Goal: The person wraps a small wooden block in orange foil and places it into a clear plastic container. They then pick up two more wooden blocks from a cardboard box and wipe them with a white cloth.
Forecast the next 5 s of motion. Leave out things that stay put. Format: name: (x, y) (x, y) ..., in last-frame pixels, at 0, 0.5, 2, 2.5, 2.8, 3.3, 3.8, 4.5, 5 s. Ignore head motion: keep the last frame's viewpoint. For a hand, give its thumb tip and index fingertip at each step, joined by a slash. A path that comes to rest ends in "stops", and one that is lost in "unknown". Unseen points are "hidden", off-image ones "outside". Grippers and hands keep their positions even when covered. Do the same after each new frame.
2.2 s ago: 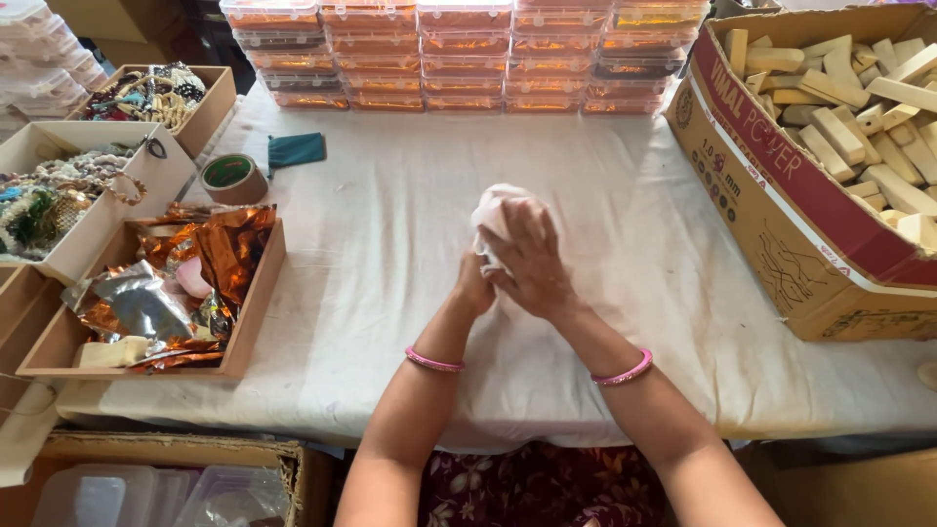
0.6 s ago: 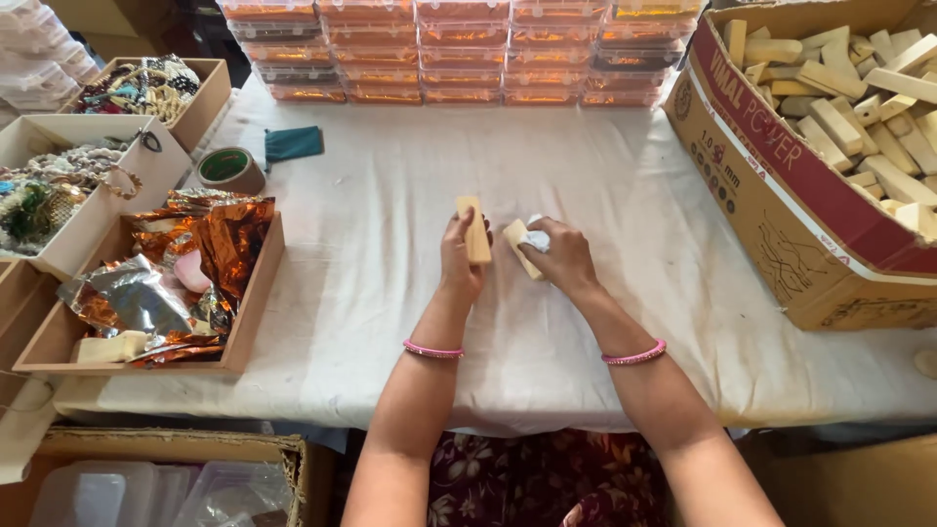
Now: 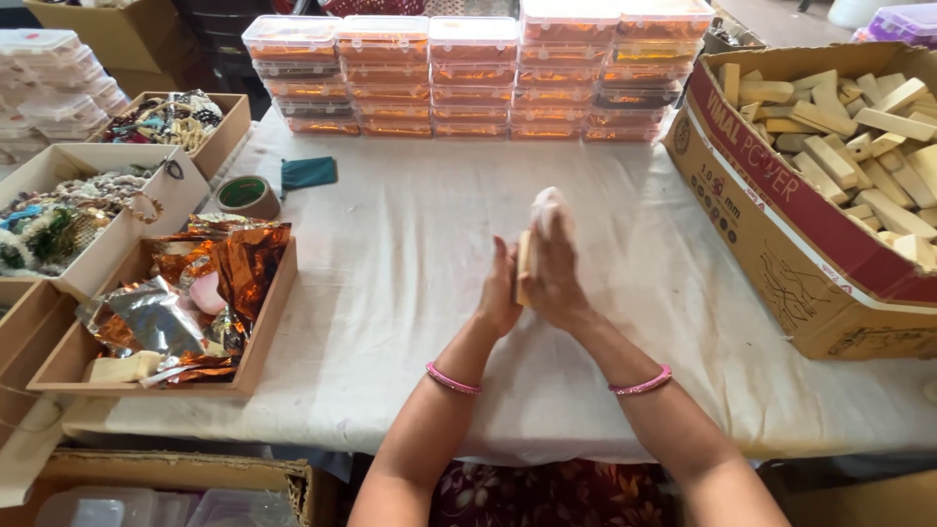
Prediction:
white cloth: (548, 208) (546, 219) (569, 229) (556, 229) (552, 210) (544, 216) (517, 212) (566, 240) (554, 231)
pale wooden block: (523, 266) (540, 285) (474, 268) stops
pale wooden block: (525, 262) (520, 255) (550, 259) (534, 283) (535, 241) (485, 240) (513, 290) (534, 271) (530, 280)
left hand: (490, 238)/(535, 232) (554, 275)/(550, 244) (539, 255)/(544, 241) (526, 251)/(548, 254) (523, 249)/(533, 230) (485, 251)/(476, 223) (502, 238)/(528, 231) (542, 255)/(542, 236) (527, 257)/(543, 249)
right hand: (522, 269)/(542, 219) (549, 236)/(543, 224) (582, 229)/(573, 224) (560, 241)/(560, 229) (540, 246)/(547, 219) (546, 251)/(537, 224) (512, 265)/(516, 230) (566, 233)/(567, 219) (553, 245)/(551, 233)

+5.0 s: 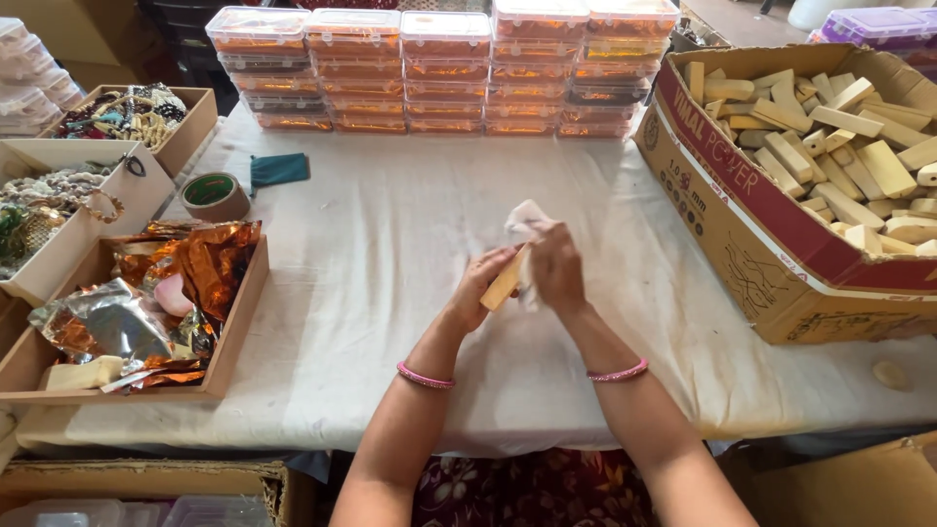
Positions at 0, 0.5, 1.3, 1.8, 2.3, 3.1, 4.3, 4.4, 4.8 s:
white cloth: (527, 228) (492, 245) (530, 266) (503, 239) (519, 238) (488, 259) (492, 249) (477, 255) (528, 239)
pale wooden block: (448, 268) (448, 268) (448, 268) (448, 268) (448, 268) hidden (459, 243) (459, 227) (493, 266)
pale wooden block: (505, 278) hidden hidden hidden (497, 269) (486, 221) (478, 230) (477, 221) (510, 254)
left hand: (502, 255)/(517, 246) (472, 242)/(498, 239) (520, 289)/(515, 231) (483, 240)/(485, 231) (487, 242)/(502, 229) (474, 239)/(480, 224) (452, 236)/(464, 215) (453, 236)/(462, 212) (497, 250)/(511, 226)
right hand: (527, 243)/(525, 231) (483, 286)/(481, 247) (531, 256)/(528, 235) (511, 249)/(524, 215) (526, 237)/(532, 220) (486, 274)/(481, 242) (490, 272)/(483, 248) (488, 274)/(476, 255) (509, 247)/(533, 200)

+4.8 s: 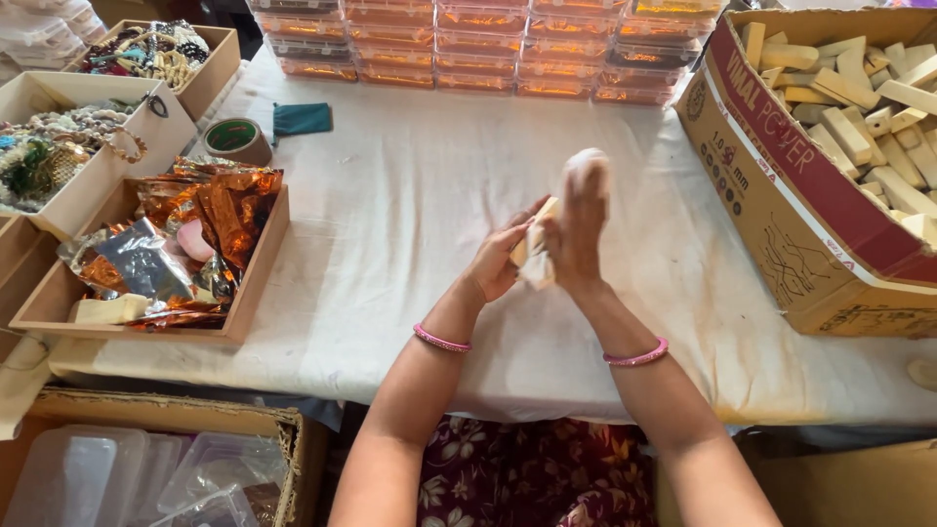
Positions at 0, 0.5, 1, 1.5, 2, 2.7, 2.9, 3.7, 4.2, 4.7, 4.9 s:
white cloth: (564, 212) (494, 282) (588, 181) (541, 236) (547, 232) (594, 223) (557, 234) (508, 201) (569, 217) (530, 211) (502, 218)
pale wooden block: (530, 237) (442, 201) (545, 228) (513, 234) (460, 214) (543, 233) (519, 213) (520, 224) (520, 230) (515, 258) (509, 250)
pale wooden block: (542, 227) (453, 198) (555, 232) (519, 230) (476, 228) (550, 233) (526, 213) (527, 224) (528, 230) (523, 259) (516, 251)
left hand: (529, 222)/(546, 198) (432, 197)/(426, 176) (551, 245)/(552, 205) (529, 240)/(503, 195) (442, 205)/(451, 187) (553, 242)/(545, 197) (530, 225)/(510, 181) (491, 206)/(513, 194) (509, 211)/(520, 195) (509, 216)/(530, 206) (483, 210)/(512, 200)
right hand: (544, 220)/(572, 172) (501, 293)/(482, 266) (590, 198)/(596, 171) (535, 231)/(538, 215) (531, 249)/(544, 221) (606, 188)/(608, 196) (551, 237)/(574, 216) (507, 250)/(509, 206) (581, 205)/(575, 212) (532, 220)/(544, 189) (490, 265)/(484, 222)

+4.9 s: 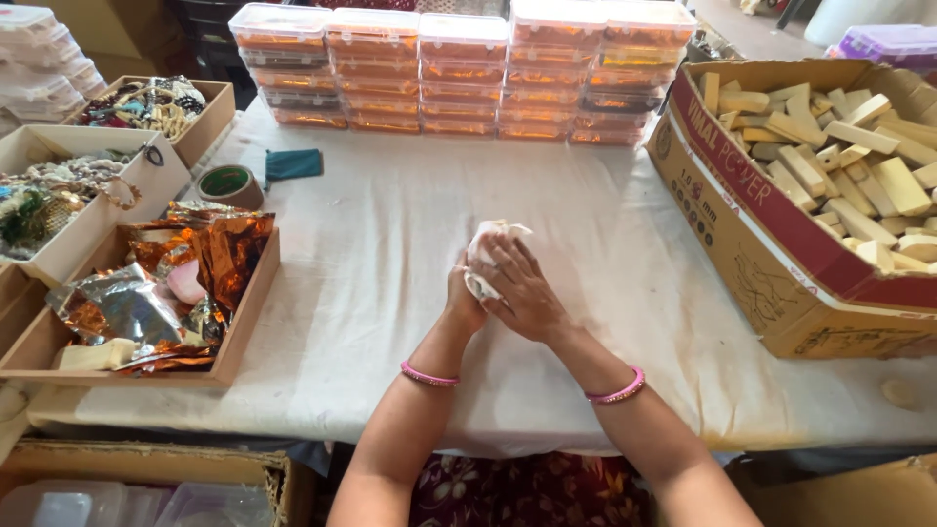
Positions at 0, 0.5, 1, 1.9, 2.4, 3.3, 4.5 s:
white cloth: (489, 252) (543, 255) (498, 274) (539, 248) (540, 250) (537, 257) (527, 259)
pale wooden block: (497, 282) (479, 264) (461, 246) hidden hidden hidden (504, 272)
pale wooden block: (504, 283) (487, 265) (470, 247) hidden hidden hidden (510, 269)
left hand: (471, 245)/(498, 234) (538, 273)/(523, 250) (452, 234)/(443, 222) (540, 284)/(540, 259) (538, 271)/(538, 244) (538, 276)/(539, 250) (523, 278)/(497, 237)
right hand: (479, 297)/(472, 256) (538, 244)/(530, 239) (501, 281)/(496, 262) (548, 233)/(541, 236) (550, 234)/(528, 227) (548, 238)/(531, 240) (527, 265)/(523, 246)

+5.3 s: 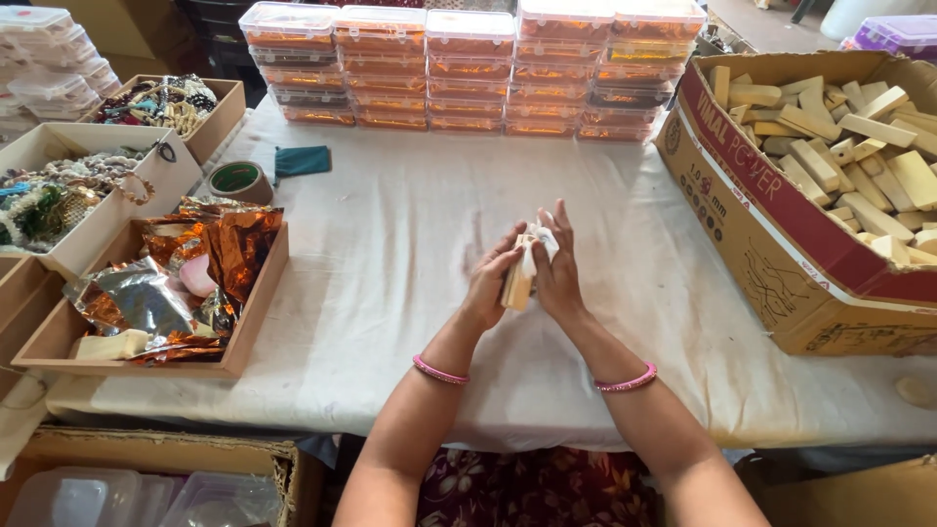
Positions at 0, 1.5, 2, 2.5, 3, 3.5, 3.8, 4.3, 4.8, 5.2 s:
white cloth: (539, 247) (508, 276) (521, 255) (551, 278) (578, 237) (541, 213) (526, 229) (491, 272) (477, 272) (494, 278)
pale wooden block: (512, 281) (494, 242) (507, 228) (496, 252) (531, 293) (517, 268) (520, 275) (472, 228) (476, 234) (498, 237)
pale wooden block: (521, 284) (504, 242) (514, 228) (504, 253) (540, 299) (524, 271) (526, 276) (482, 227) (487, 234) (508, 238)
left hand: (513, 248)/(521, 224) (491, 236)/(499, 225) (497, 238)/(518, 230) (487, 237)/(497, 226) (533, 269)/(550, 277) (513, 250)/(521, 233) (532, 287)/(516, 249) (469, 229)/(478, 223) (467, 236)/(491, 235) (483, 243)/(507, 239)
right hand: (526, 247)/(529, 220) (506, 279)/(513, 256) (521, 266)/(532, 249) (545, 258)/(555, 239) (565, 237)/(581, 229) (536, 250)/(534, 236) (547, 242)/(552, 222) (506, 281)/(501, 265) (495, 283)/(484, 264) (510, 269)/(514, 245)

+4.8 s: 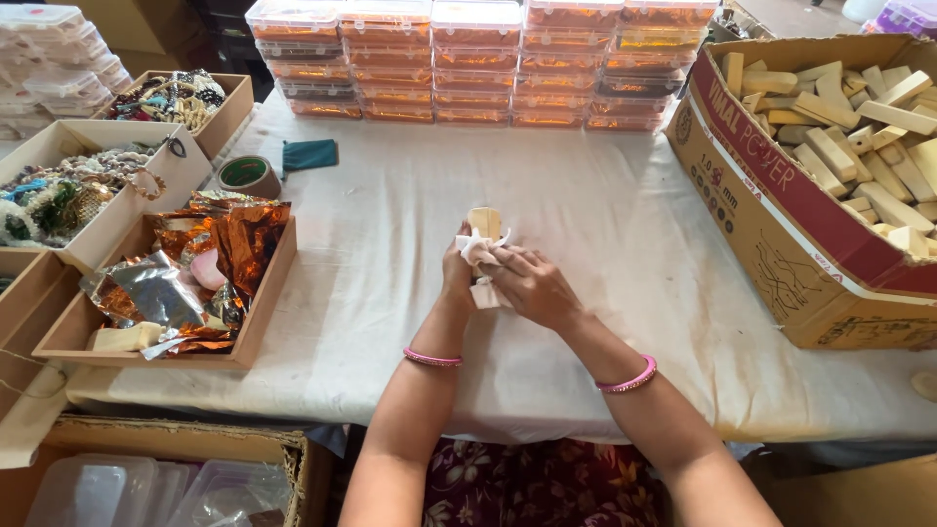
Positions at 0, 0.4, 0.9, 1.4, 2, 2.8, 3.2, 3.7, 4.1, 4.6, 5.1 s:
white cloth: (482, 263) (499, 270) (499, 298) (503, 288) (524, 262) (520, 254) (497, 285) (503, 272) (503, 271) (536, 255) (541, 261)
pale wooden block: (480, 225) (502, 229) (502, 242) (500, 239) (501, 277) (496, 272) (474, 241) (486, 244) (495, 232) (517, 239) (522, 240)
pale wooden block: (492, 225) (512, 229) (514, 243) (511, 239) (507, 282) (503, 276) (483, 237) (498, 230) (508, 227) hidden hidden
left hand: (471, 228)/(496, 227) (488, 235)/(511, 231) (461, 230)/(508, 223) (453, 228)/(505, 220) (468, 227)/(516, 223) (464, 220)/(511, 222) (455, 221)/(482, 222) (471, 227)/(494, 215) (483, 225)/(511, 222) (521, 255)/(522, 221) (523, 258)/(526, 223)
right hand: (500, 275)/(488, 255) (515, 260)/(518, 236) (505, 288)/(500, 266) (499, 288)/(493, 268) (521, 258)/(518, 236) (518, 260)/(504, 239) (497, 279)/(481, 268) (504, 277)/(487, 262) (511, 274)/(494, 260) (548, 250)/(535, 232) (546, 248)/(538, 229)

